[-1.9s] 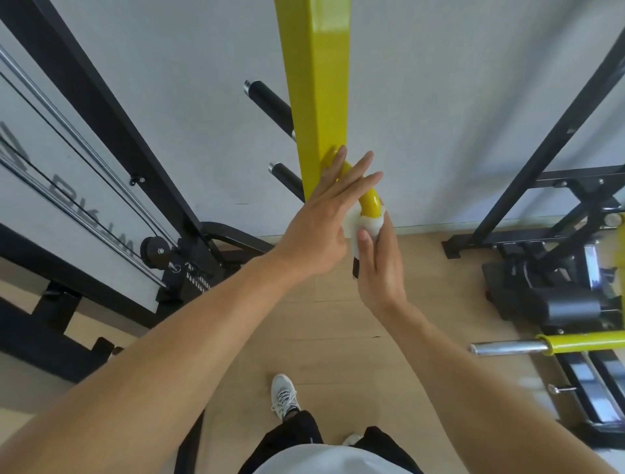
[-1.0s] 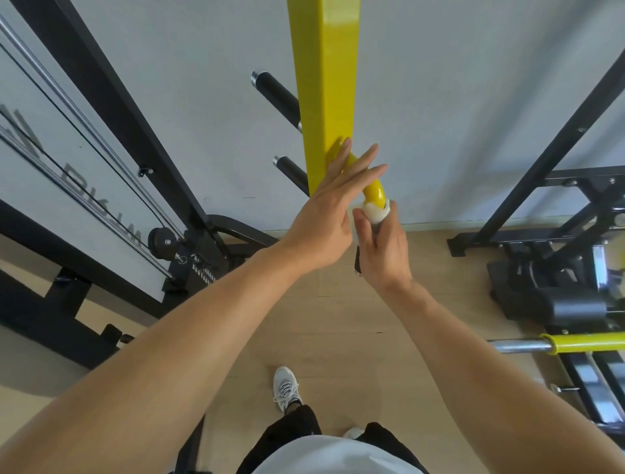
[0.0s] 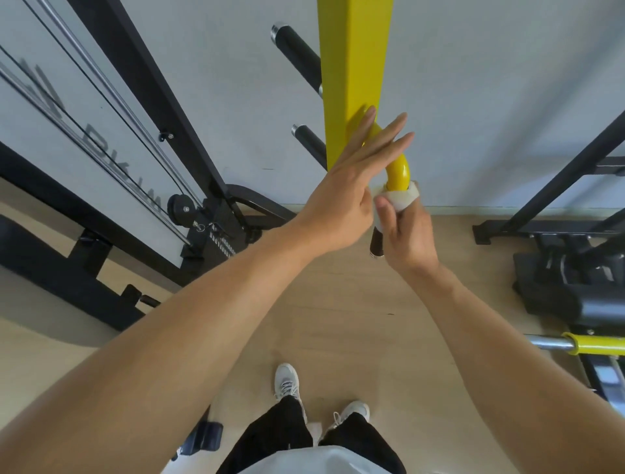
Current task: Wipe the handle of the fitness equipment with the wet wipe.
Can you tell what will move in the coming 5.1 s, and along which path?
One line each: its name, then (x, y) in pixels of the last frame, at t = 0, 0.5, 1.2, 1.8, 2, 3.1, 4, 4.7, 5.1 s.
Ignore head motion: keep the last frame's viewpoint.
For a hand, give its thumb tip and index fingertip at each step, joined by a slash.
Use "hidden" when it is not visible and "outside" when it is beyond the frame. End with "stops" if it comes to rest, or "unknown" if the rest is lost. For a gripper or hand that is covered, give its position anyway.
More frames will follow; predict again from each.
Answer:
white wet wipe: (396, 198) (335, 338) outside outside outside outside outside outside outside
left hand: (353, 188)/(400, 134) (332, 291)/(339, 220) outside outside outside outside outside outside outside
right hand: (382, 196)/(386, 203) (331, 317)/(331, 315) outside outside outside outside outside outside outside

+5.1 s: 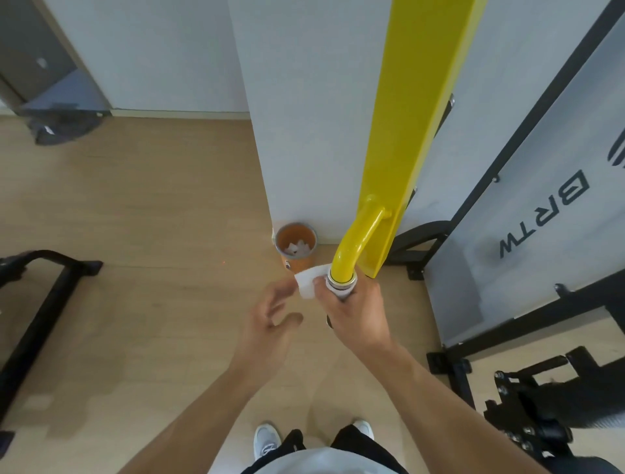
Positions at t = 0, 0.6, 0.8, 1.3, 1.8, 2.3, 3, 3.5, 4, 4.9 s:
white wet wipe: (315, 281) (320, 288) (307, 299) (305, 300) (311, 296) (314, 301) (303, 300) (302, 298) (329, 332) (396, 223)
left hand: (300, 318)/(303, 283) (362, 225)/(364, 201) (357, 213)/(355, 192) (353, 216)/(351, 197) (360, 221)/(357, 201) (365, 226)/(362, 205) (354, 220)/(353, 199) (353, 221)/(351, 199) (337, 230)/(328, 216) (419, 159)/(359, 151)
right hand: (320, 283)/(317, 288) (311, 275)/(311, 277) (308, 297)/(300, 297) (305, 302)/(299, 302) (312, 290)/(322, 298) (316, 291)/(319, 302) (306, 291)/(310, 303) (306, 284)/(314, 298) (327, 330)/(330, 323) (406, 212)/(373, 197)

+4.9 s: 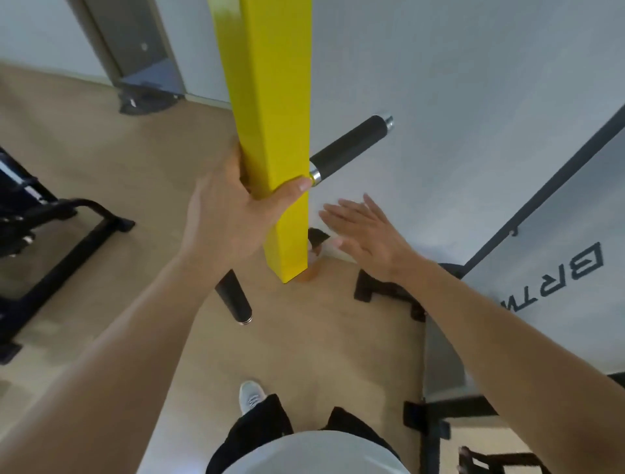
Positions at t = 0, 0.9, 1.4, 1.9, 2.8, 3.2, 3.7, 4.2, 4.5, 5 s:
white wet wipe: (332, 244) (319, 224) (328, 213) (335, 203) (326, 216) (304, 247) (363, 203) (314, 167) (315, 161) (308, 168)
left hand: (310, 175)/(265, 157) (300, 165)/(254, 147) (297, 162)/(255, 145) (297, 158)/(251, 139) (299, 164)/(255, 143) (296, 169)/(257, 145) (301, 173)/(261, 144) (296, 167)/(256, 142) (300, 168)/(255, 138) (301, 167)/(255, 141)
right hand: (335, 234)/(323, 213) (329, 230)/(321, 212) (342, 213)/(333, 203) (348, 206)/(339, 194) (337, 216)/(326, 204) (299, 245)/(295, 237) (358, 219)/(367, 211) (329, 168)/(300, 147) (319, 168)/(311, 145) (314, 174)/(312, 149)

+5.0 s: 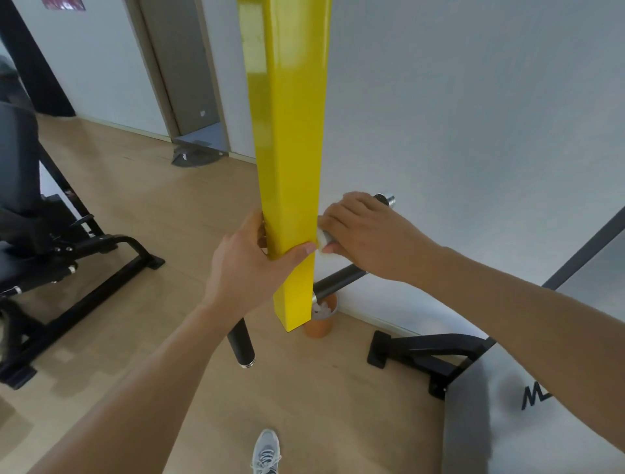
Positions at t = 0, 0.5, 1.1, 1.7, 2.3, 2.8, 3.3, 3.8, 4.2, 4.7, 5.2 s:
white wet wipe: (323, 237) (327, 239) (330, 236) (333, 238) (370, 221) (354, 228) (336, 242) (333, 241) (326, 242) (322, 248) (394, 207)
left hand: (314, 241)/(280, 213) (315, 243)/(280, 218) (315, 242)/(284, 217) (314, 246)/(283, 222) (319, 251)/(286, 219) (321, 253)/(287, 227) (317, 254)/(289, 235) (314, 251)/(287, 232) (314, 248)/(284, 224) (314, 244)/(285, 221) (315, 248)/(283, 229)
right hand: (328, 243)/(328, 220) (329, 244)/(327, 222) (329, 244)/(331, 220) (332, 245)/(336, 221) (372, 196)/(366, 214) (362, 202)/(358, 217) (347, 226)/(339, 223) (358, 257)/(333, 222) (337, 245)/(322, 224) (329, 247)/(322, 234) (391, 216)/(401, 218)

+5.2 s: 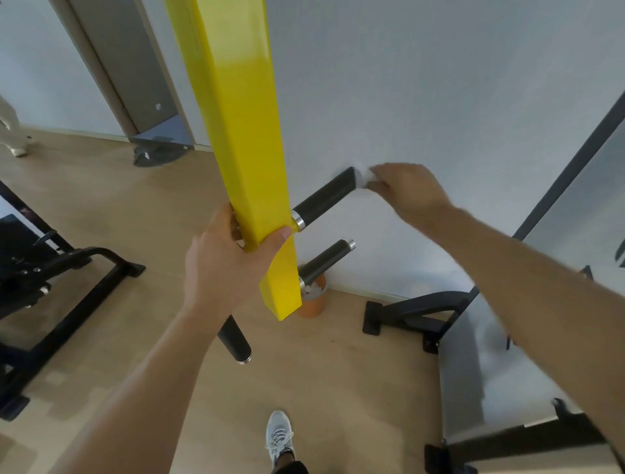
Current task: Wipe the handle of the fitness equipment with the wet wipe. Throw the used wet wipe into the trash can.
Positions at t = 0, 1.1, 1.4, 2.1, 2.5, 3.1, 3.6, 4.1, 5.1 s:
white wet wipe: (364, 176) (318, 267) (307, 289) (263, 349) (213, 329) (208, 381) (179, 273) (219, 229) (260, 213)
left hand: (288, 227)/(253, 213) (284, 222)/(247, 210) (286, 224)/(250, 209) (278, 234)/(266, 207) (204, 254)/(236, 244) (179, 330)/(187, 321) (176, 273)/(180, 278) (213, 230)/(214, 231) (259, 207)/(262, 216)
right hand: (363, 185)/(373, 186) (334, 265)/(321, 244) (316, 287)/(301, 269) (266, 344)/(257, 330) (205, 320)/(231, 280) (212, 367)/(209, 368) (182, 266)/(184, 270) (225, 231)/(224, 230) (257, 210)/(262, 213)

